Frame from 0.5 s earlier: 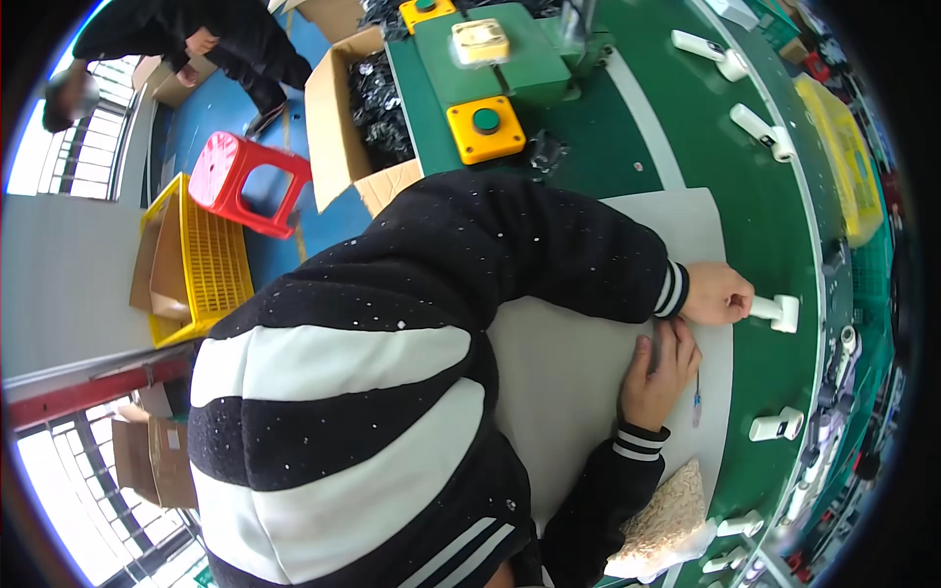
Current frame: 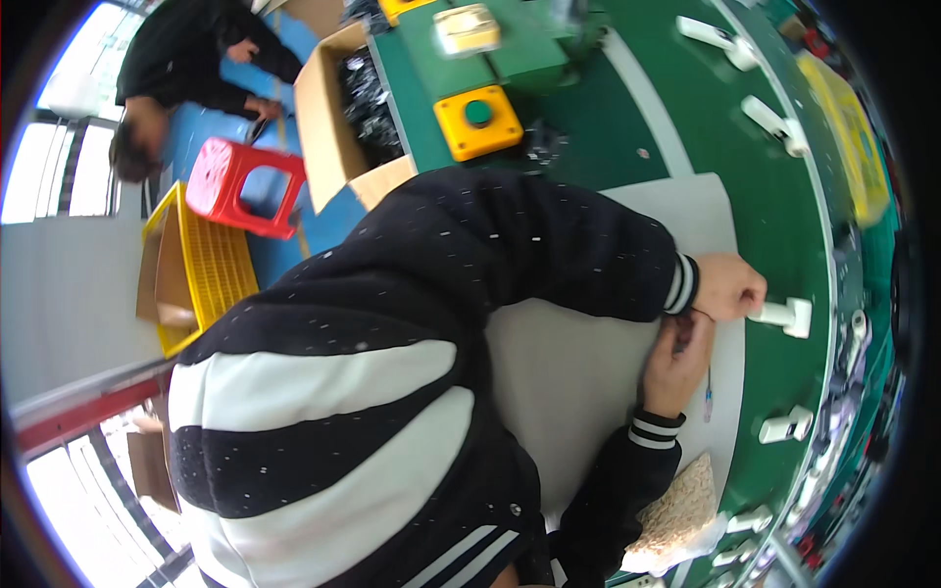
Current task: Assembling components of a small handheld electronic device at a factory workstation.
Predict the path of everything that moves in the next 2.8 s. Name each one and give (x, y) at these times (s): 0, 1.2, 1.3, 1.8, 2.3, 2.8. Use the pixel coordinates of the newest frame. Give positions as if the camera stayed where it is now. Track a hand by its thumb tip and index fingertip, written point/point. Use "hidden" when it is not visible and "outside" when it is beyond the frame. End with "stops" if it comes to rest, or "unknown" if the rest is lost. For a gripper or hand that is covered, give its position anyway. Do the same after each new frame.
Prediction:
white handheld device: (784, 316) (816, 387) stops
tiny pale pink button part: hidden hidden (649, 311) (682, 330) (712, 348) (713, 351)
left hand: (731, 310)/(733, 314) (717, 303)/(723, 306) (717, 302)/(724, 305) (713, 336)/(723, 339) (703, 346)/(715, 350) (706, 348)/(716, 351)
right hand: (659, 326)/(669, 311) (645, 317)/(651, 314) (648, 319)/(653, 316) (704, 353)/(692, 339) (714, 358)/(702, 341) (716, 361)/(705, 344)

